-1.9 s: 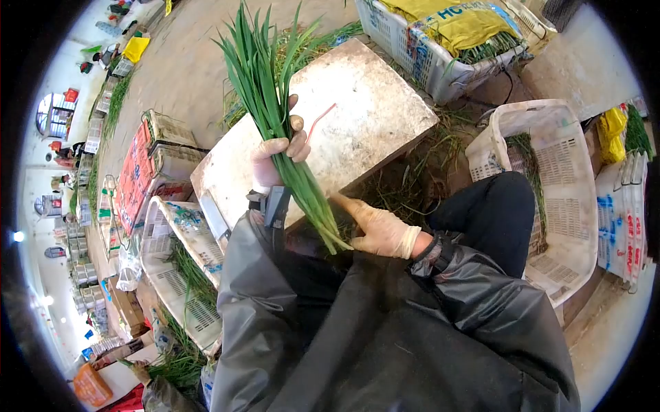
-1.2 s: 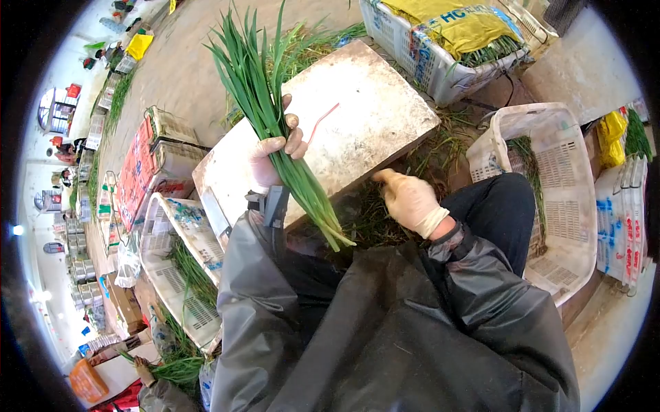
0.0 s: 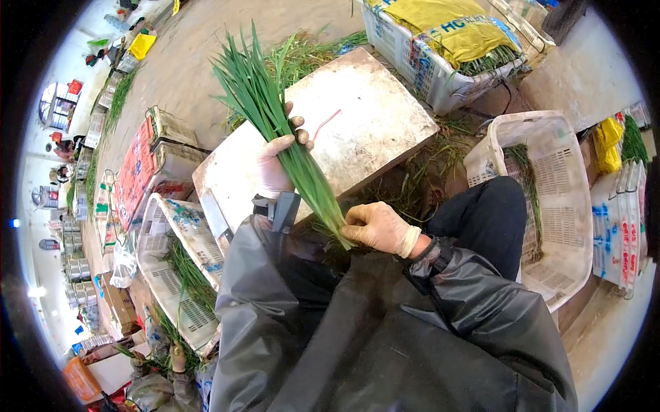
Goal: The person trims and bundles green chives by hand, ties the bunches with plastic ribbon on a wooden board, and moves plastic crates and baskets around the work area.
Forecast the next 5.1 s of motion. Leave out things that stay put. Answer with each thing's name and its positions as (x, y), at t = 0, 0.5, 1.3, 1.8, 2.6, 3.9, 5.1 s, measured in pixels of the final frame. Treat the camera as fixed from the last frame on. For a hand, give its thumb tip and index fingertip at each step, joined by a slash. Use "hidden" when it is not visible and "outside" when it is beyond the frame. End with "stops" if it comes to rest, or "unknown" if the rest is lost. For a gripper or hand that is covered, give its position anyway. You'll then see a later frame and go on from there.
bunch of green chives: (284, 146) (279, 157) (292, 150) (267, 150) (264, 169) (278, 162) (278, 162)
white plastic basket with green tape: (534, 203) (534, 203) (534, 203) (534, 203) (534, 203) (522, 209) (589, 208)
left hand: (291, 140)/(291, 105) (263, 138)/(266, 105) (279, 132)/(281, 106) (267, 129)/(262, 118) (271, 162)/(267, 165) (542, 188)/(528, 169) (514, 263)/(519, 253)
right hand: (344, 232)/(349, 228) (350, 231)/(354, 235) (362, 202)/(361, 186) (356, 235)/(362, 220) (366, 238)/(373, 228) (556, 288)/(554, 288) unknown

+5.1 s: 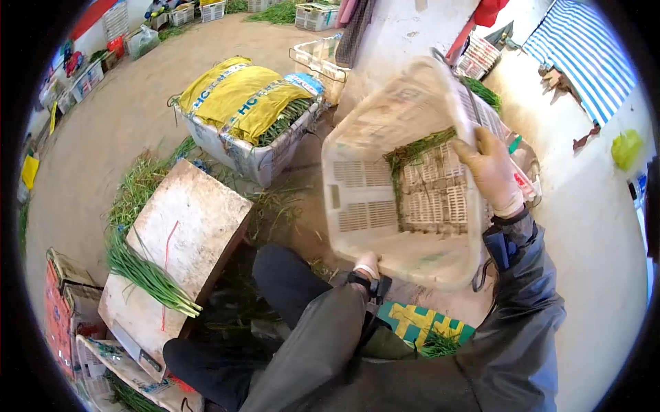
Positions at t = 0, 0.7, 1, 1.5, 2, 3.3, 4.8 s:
white plastic basket with green tape: (412, 183) (357, 184) (367, 187) (417, 202) (423, 185) (402, 148) (74, 197)
left hand: (378, 268)/(378, 258) (363, 283)/(359, 268) (371, 283)/(367, 269) (410, 295)/(416, 286) (415, 276)/(421, 273) (374, 239)/(375, 224) (99, 250)/(99, 238)
right hand: (457, 143)/(465, 136) (365, 130)/(376, 123) (391, 145)/(401, 131) (496, 161)/(495, 133) (399, 278)/(424, 215) (549, 338)/(592, 271) (63, 157)/(60, 144)

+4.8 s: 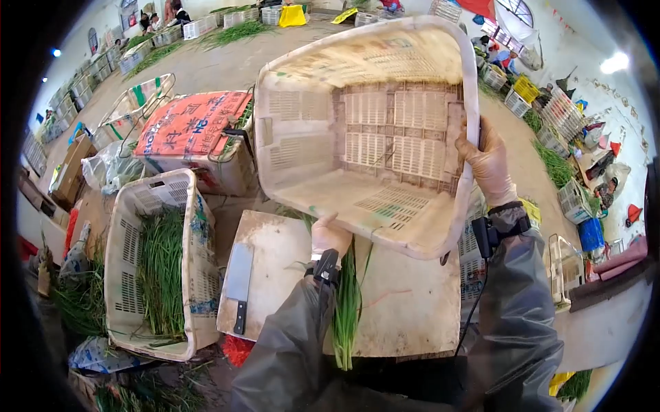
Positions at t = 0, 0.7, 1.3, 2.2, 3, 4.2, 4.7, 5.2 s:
white plastic basket with green tape: (371, 139) (361, 166) (369, 155) (372, 149) stops
white crate full of chives: (476, 252) (476, 252) (476, 252) (476, 252) (476, 252) (476, 252) (476, 252) (496, 267)
yellow woven sack: (529, 213) (529, 213) (529, 213) (529, 213) (529, 213) (529, 213) (529, 213) (527, 266)
left hand: (335, 213)/(346, 204) (385, 277)/(389, 268) (389, 323)/(392, 309) (328, 313)/(309, 295) (367, 308)/(351, 277) (413, 363)/(425, 339) (418, 360)/(444, 339) (420, 353)/(444, 336)
right hand: (458, 139)/(462, 117) (443, 167)/(444, 164) (429, 195)/(437, 179) (444, 372)/(449, 362) (429, 383)/(435, 373) (483, 386)/(482, 380) (515, 336)/(520, 325) (508, 324)/(508, 322)

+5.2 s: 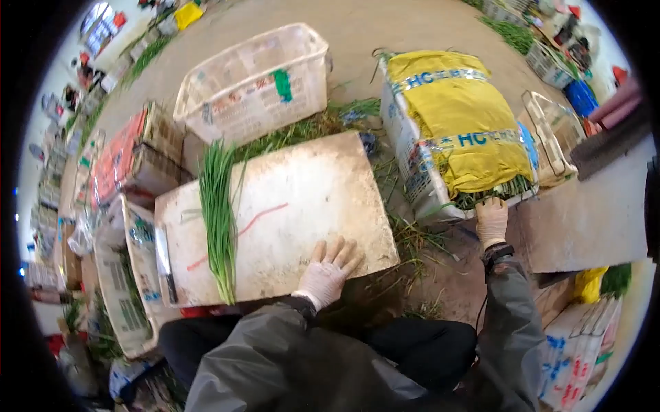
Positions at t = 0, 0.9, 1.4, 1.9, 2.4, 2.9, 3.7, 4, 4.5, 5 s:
white crate full of chives: (454, 144) (461, 162) (477, 246) (475, 303) (479, 328) (474, 328) (470, 300) (466, 329) stops
yellow woven sack: (459, 118) (469, 142) (488, 244) (494, 305) (495, 331) (491, 331) (485, 298) (479, 323) (475, 354) (472, 372)
blue-printed plastic tape strip: (476, 138) (488, 166) (509, 284) (497, 339) (499, 358) (497, 354) (496, 331) (485, 366) outside outside
blue-printed plastic tape strip: (435, 77) (444, 97) (475, 197) (497, 269) (504, 295) (492, 290) (479, 257) (491, 262) stops
left hand: (341, 280)/(362, 251) (337, 279)/(359, 250) (340, 281)/(357, 249) (317, 305)/(325, 280) (291, 352)/(295, 336) (292, 346)/(297, 332) (283, 347)/(286, 330) stops
right hand: (482, 212)/(481, 210) (488, 245)/(490, 245) (486, 346)/(490, 336) (461, 398)/(462, 394) (465, 398)/(471, 398) (416, 368)/(416, 361) (406, 335)/(410, 336) (402, 394)/(405, 387) outside outside

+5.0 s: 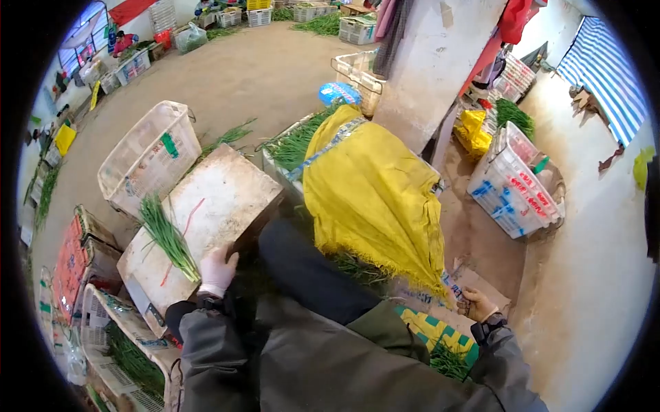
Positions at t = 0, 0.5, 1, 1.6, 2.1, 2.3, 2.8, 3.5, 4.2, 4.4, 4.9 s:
yellow woven sack: (373, 201) (352, 191) (359, 165) (355, 176) (355, 176) (355, 176) (355, 176) (355, 176) (355, 176) (355, 176) (354, 195)
blue-printed plastic tape strip: (452, 288) (364, 242) (305, 230) (302, 227) (312, 238) (306, 246) (308, 234) (348, 238) (324, 264) (293, 277) (282, 296)
blue-printed plastic tape strip: (330, 144) (330, 144) (330, 144) (330, 144) (330, 144) (330, 144) (337, 129) (468, 282) (349, 246) (362, 301) (366, 317)
left hand: (236, 254)/(232, 243) (391, 266)/(386, 247) (346, 245)/(355, 245) (335, 237)/(343, 239) (351, 252)/(354, 255) (343, 255)/(351, 254) (341, 240)/(349, 241) (384, 256)/(385, 244) (346, 267)/(354, 286) (296, 268)/(315, 288) (284, 301)/(308, 332)
right hand: (467, 289)/(464, 290) (371, 251)/(371, 246) (291, 184)/(285, 171) (287, 180)/(291, 182) (314, 235)/(314, 231) (308, 214)/(305, 208) (304, 145)/(306, 145) (487, 273)/(484, 278) (380, 255)/(374, 236) (372, 314)/(355, 273) (360, 288)/(346, 265)

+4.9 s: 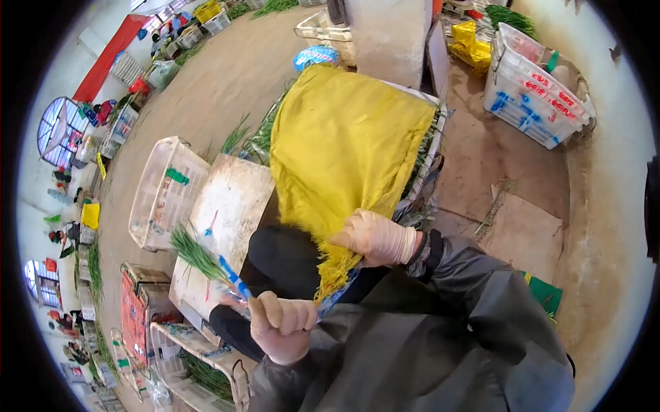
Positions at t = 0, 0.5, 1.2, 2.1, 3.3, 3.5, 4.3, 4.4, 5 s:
yellow woven sack: (345, 154) (347, 151) (345, 144) (343, 143) (377, 135) (372, 140) (372, 150) stops
blue-printed plastic tape strip: (239, 297) (279, 296) (263, 276) (245, 273) (168, 248) (224, 265) (265, 281) (266, 281) (284, 267)
blue-printed plastic tape strip: (320, 307) (282, 304) (259, 283) (262, 239) (111, 289) (116, 267) (146, 232) (145, 225) (168, 182)
left hand: (242, 301)/(274, 326) (223, 296)/(253, 315) (228, 285)/(250, 253) (285, 244)/(276, 226) (148, 282)/(153, 277) (163, 265)/(170, 260) (189, 264)/(194, 265) (191, 261)/(196, 261) (206, 241)/(212, 243)
right hand: (357, 259)/(329, 239) (346, 259)/(332, 235) (319, 251)/(320, 233) (312, 210)/(316, 205) (417, 216)/(421, 210) (407, 253)/(404, 244) (449, 121)/(447, 115) (449, 127)/(448, 124) (459, 127)/(463, 113)

